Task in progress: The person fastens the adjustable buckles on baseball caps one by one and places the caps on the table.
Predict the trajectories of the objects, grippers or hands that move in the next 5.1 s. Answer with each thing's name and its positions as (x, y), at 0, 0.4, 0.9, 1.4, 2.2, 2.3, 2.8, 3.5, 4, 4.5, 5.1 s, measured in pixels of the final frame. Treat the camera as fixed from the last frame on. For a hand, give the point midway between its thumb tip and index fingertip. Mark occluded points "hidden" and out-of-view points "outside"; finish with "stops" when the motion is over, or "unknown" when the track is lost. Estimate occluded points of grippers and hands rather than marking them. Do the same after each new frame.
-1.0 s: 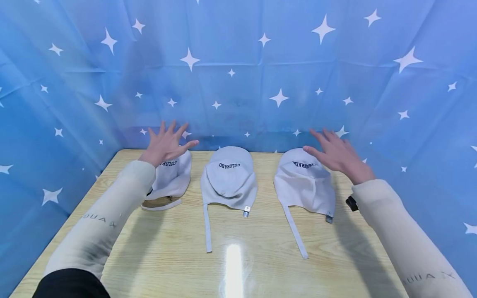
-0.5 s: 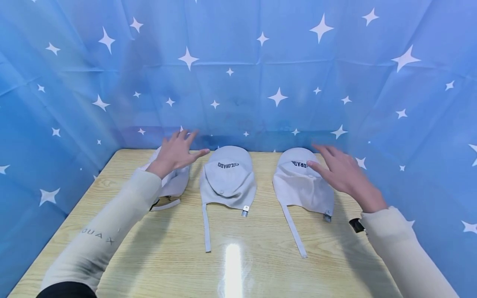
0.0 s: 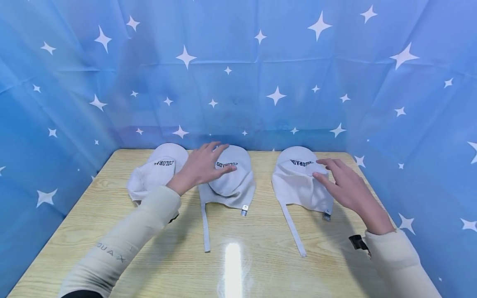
white Colorado baseball cap: (301, 180) (301, 180) (301, 180) (301, 180) (302, 180) (302, 180) (301, 180) (301, 180) (299, 179) (296, 178) (292, 176)
left hand: (238, 156) (255, 168) (270, 183) (285, 199) (290, 207) (291, 207) (292, 208) (294, 229) (289, 231) (292, 217) (291, 199)
right hand: (322, 168) (332, 189) (333, 208) (332, 220) (332, 219) (331, 219) (329, 217) (330, 212) (327, 206) (323, 203) (316, 200)

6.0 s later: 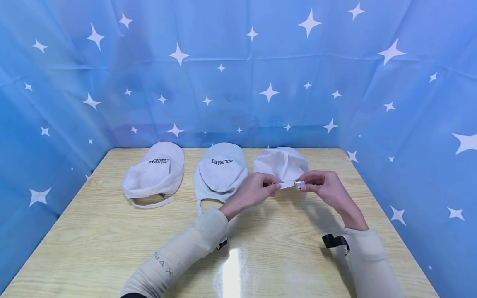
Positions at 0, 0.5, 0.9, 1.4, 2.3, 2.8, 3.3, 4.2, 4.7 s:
right hand: (306, 184) (306, 181) (306, 181) (303, 183) (299, 188) (300, 189) (299, 189) (296, 189) (294, 191)

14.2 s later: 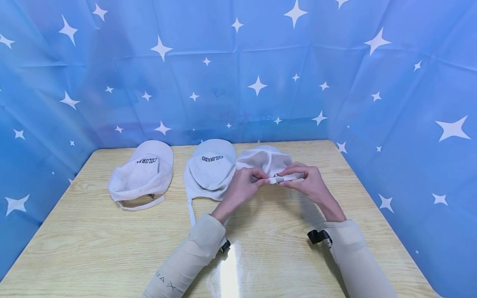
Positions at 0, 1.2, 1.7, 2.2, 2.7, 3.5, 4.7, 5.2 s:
left hand: (276, 180) (276, 180) (275, 177) (270, 182) (288, 182) (282, 173) (283, 177) (277, 173)

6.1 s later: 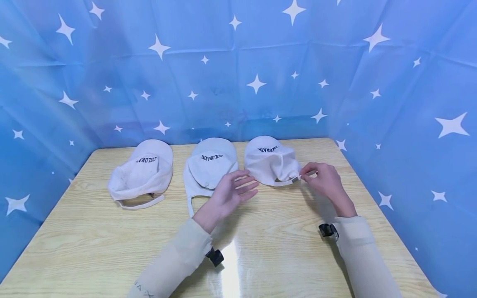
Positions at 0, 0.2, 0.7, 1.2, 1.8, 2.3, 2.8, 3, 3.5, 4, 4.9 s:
left hand: (253, 172) (238, 169) (201, 162) (194, 176) (196, 196) (196, 216) (195, 224) (194, 224) (191, 224) (196, 215) (207, 191)
right hand: (308, 176) (308, 181) (307, 187) (307, 174) (277, 183) (249, 189) (236, 198) (236, 202) (236, 203) (236, 203) (237, 199)

